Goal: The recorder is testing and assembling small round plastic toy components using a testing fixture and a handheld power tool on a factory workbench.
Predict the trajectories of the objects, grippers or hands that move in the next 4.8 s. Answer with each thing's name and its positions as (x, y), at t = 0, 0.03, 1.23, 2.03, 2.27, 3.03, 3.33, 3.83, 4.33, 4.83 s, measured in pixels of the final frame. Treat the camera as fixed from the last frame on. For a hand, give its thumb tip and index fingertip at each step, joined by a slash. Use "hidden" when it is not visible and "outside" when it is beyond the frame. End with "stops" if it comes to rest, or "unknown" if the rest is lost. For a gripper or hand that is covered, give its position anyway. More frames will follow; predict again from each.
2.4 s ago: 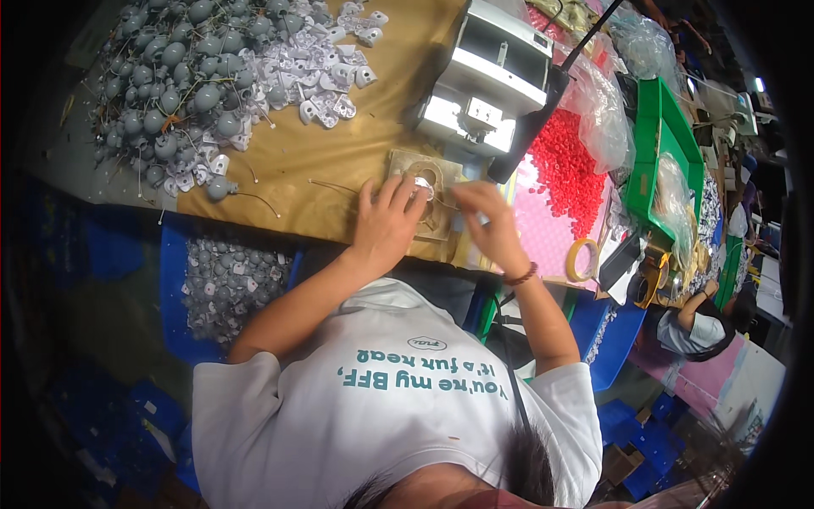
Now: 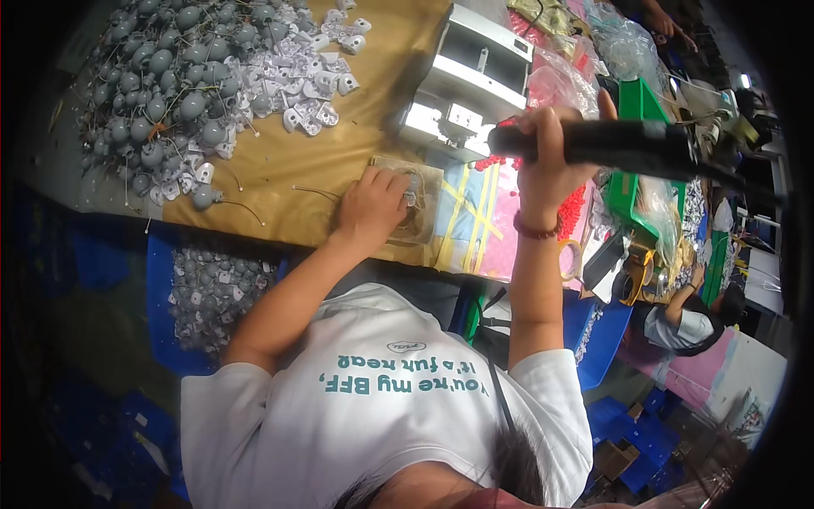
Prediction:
black electric screwdriver: (591, 144) (589, 135) (501, 166) (482, 191) (513, 158) (512, 123) stops
gray ball with cord: (411, 195) (412, 194) (411, 187) (409, 184) (408, 183) (412, 190) (417, 190) (196, 284) hidden hidden
white plastic toy base: (411, 201) (412, 201) (411, 199) (408, 198) (407, 197) (410, 203) (412, 200) (202, 286) hidden hidden
left hand: (403, 203)/(408, 182) (403, 203)/(409, 182) (403, 202)/(402, 186) (398, 201)/(405, 180) (402, 201)/(403, 175) (402, 207)/(406, 186) (404, 206)/(409, 185) (214, 292)/(198, 278) (211, 277)/(204, 267) (328, 127)/(333, 109)
right hand: (535, 111)/(585, 95) (531, 104)/(579, 85) (425, 168)/(477, 119) (411, 188)/(417, 175) (449, 162)/(460, 159) (422, 176)/(420, 172) (443, 152)/(434, 155) (501, 168)/(491, 161) (518, 183)/(519, 169) (516, 195)/(512, 185)

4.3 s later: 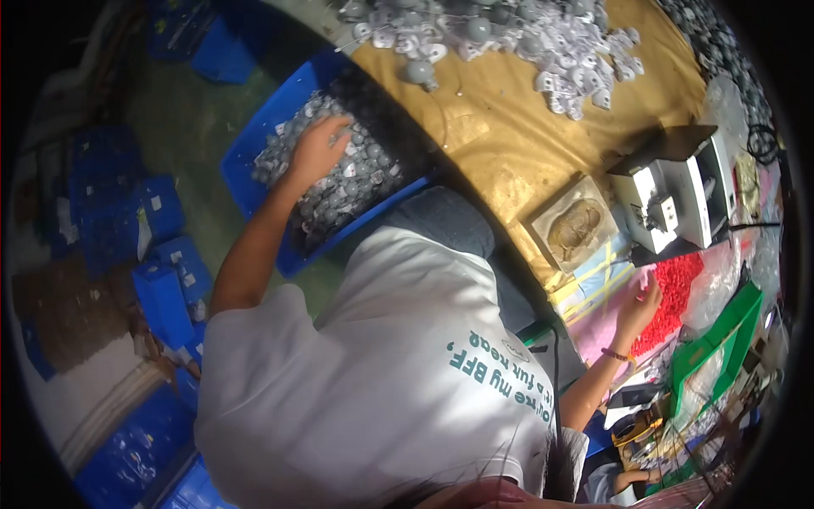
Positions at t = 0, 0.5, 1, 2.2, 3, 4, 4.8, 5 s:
gray ball with cord: hidden hidden hidden hidden hidden outside (679, 55) (677, 96)
small red plastic piece: hidden hidden (648, 265) (580, 225) stops
left hand: (349, 141)/(348, 128) (559, 113)/(575, 105) (566, 234)/(583, 226) outside outside outside (658, 22)/(654, 29) (690, 63)/(680, 75)
right hand: (641, 283)/(649, 274) (634, 292)/(638, 282) (638, 275)/(643, 267) (604, 255)/(615, 244) (604, 254)/(606, 246) (610, 261)/(612, 253) (607, 257)/(610, 249) (615, 251)/(617, 243)

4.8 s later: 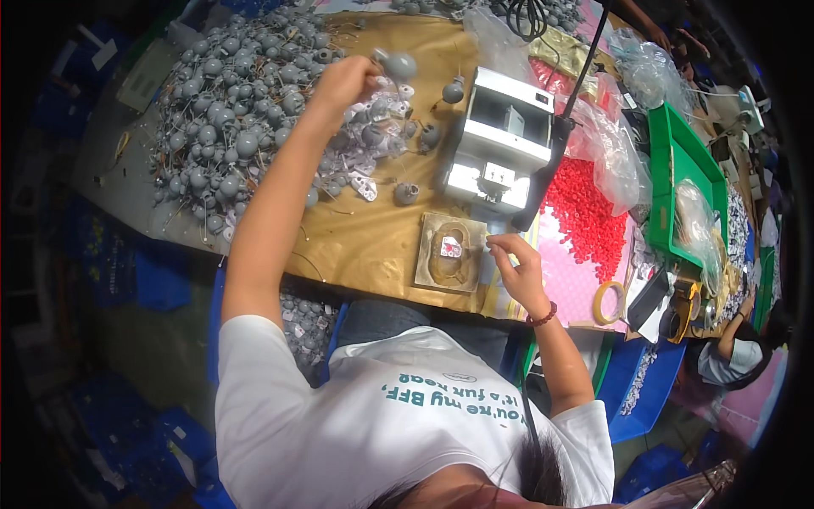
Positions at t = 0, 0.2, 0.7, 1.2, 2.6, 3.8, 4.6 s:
gray ball with cord: (399, 65) (416, 101) (462, 223) (442, 255) hidden (491, 236) (456, 235)
left hand: (366, 62)/(370, 69) (392, 72)/(397, 88) (467, 278)/(467, 274) (454, 268)/(450, 215) (425, 279)/(433, 259) (440, 272)/(450, 251) (446, 263)/(447, 241)
right hand: (494, 249)/(490, 242) (487, 242)/(483, 236) (452, 237)/(459, 182) (464, 262)/(459, 236) (465, 275)/(452, 254) (491, 248)/(484, 224) (449, 246)/(467, 219)

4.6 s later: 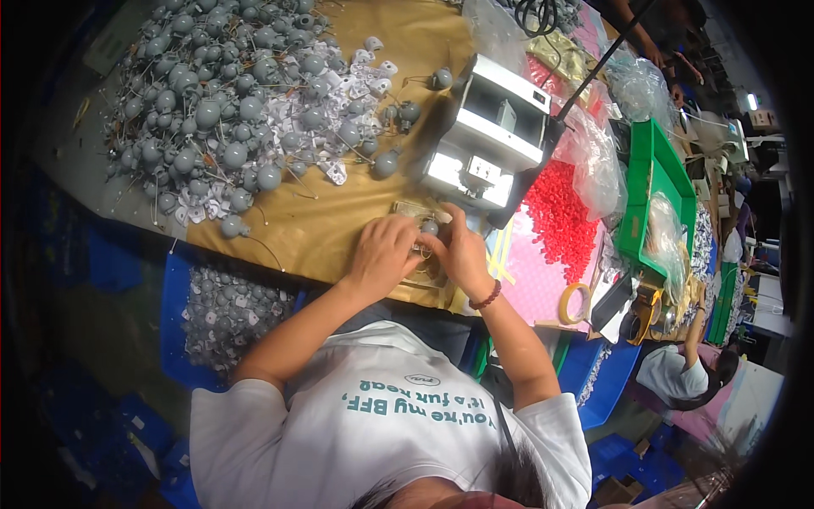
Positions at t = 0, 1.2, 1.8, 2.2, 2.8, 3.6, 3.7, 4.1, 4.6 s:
black electric screwdriver: (529, 172) (574, 148) (515, 207) (512, 215) (501, 244) (531, 180) stops
white plastic toy base: (418, 247) hidden (431, 245) (430, 245) (430, 246) (429, 249) (428, 248) (429, 246) (275, 325)
gray ball with cord: (429, 228) (430, 242) (431, 236) (430, 235) (429, 234) (431, 242) (430, 239) (433, 238) (276, 319)
left hand: (417, 257)/(420, 234) (419, 249)/(426, 228) (420, 246)/(426, 231) (420, 244)/(426, 229) (417, 245)/(425, 229) (420, 250)/(425, 234) (419, 248)/(424, 233) (420, 247)/(425, 232) (264, 328)/(272, 318)
right hand: (420, 239)/(442, 212) (525, 132)/(548, 120) (460, 205)/(496, 165) (452, 218)/(490, 175) (435, 237)/(450, 224) (443, 228)/(443, 220) (439, 223)/(437, 218) (457, 196)/(450, 203) (526, 211)/(525, 210)

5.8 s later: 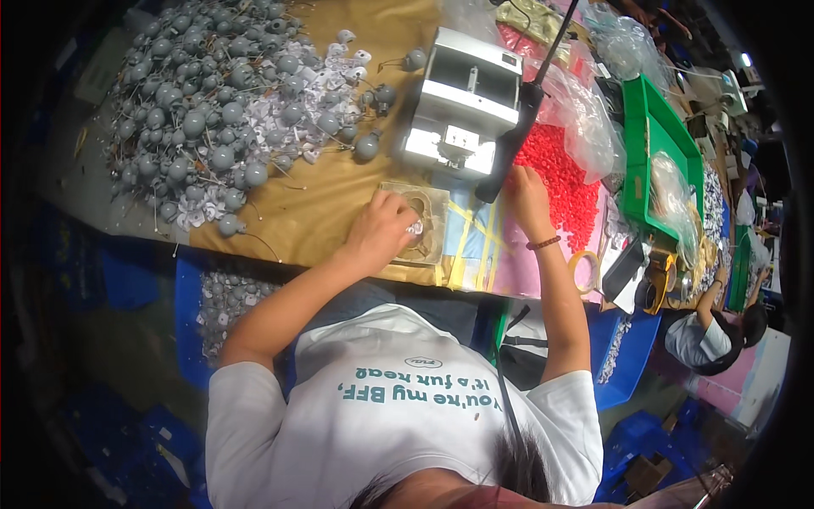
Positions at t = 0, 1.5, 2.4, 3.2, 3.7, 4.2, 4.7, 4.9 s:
gray ball with cord: (366, 146) (338, 164) (380, 123) (386, 255) (396, 253) (429, 238) (461, 224) (475, 213)
left hand: (409, 235)/(416, 216) (354, 159)/(350, 159) (378, 97)/(375, 99) (393, 261)/(390, 239) (398, 258)/(399, 236) (395, 250)/(403, 220) (396, 239)/(412, 218) (397, 239)/(413, 219)
right hand: (509, 180)/(511, 177) (424, 235)/(415, 221) (421, 179)/(421, 154) (432, 248)/(423, 236) (421, 236)/(413, 220) (429, 242)/(412, 220) (464, 231)/(459, 212) (460, 220)/(466, 204)

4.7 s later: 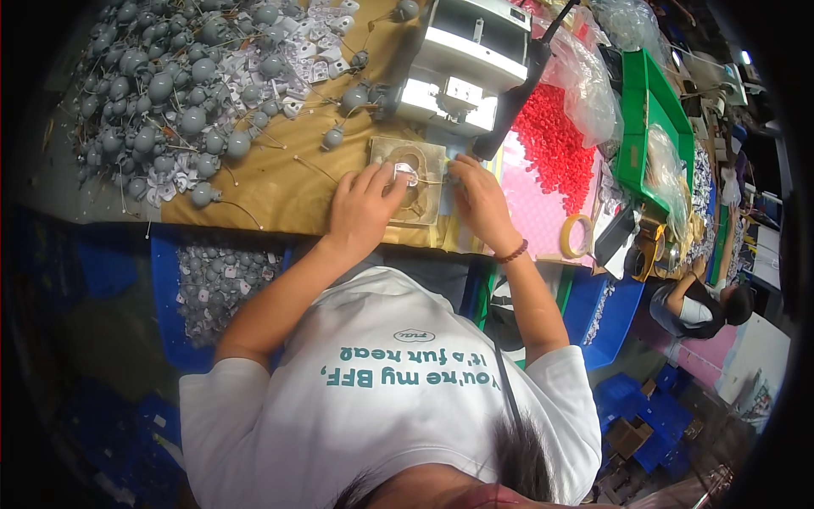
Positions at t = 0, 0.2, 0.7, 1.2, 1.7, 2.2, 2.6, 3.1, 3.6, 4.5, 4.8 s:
black electric screwdriver: (511, 99) (511, 99) (511, 99) (511, 99) (511, 99) (548, 103) (573, 55) (503, 85) (493, 118) (491, 129) (533, 112)
gray ball with cord: (455, 182) (470, 170) (451, 147) (408, 167) (412, 161) (407, 169) (409, 172) (411, 165) hidden hidden (410, 163)
left hand: (386, 199)/(404, 176) (387, 199)/(405, 176) (387, 199)/(404, 178) (386, 200)/(398, 184) (401, 192)/(410, 160) (400, 186)/(406, 163) stops
right hand: (459, 189)/(455, 169) (455, 177)/(462, 161) (443, 161)/(446, 137) (406, 178)/(420, 155) (415, 171)/(429, 137) (523, 105)/(555, 96) (498, 47)/(536, 25) (434, 101)/(461, 81) (416, 143)/(451, 98) (433, 140)/(446, 133) (527, 116)/(535, 107)

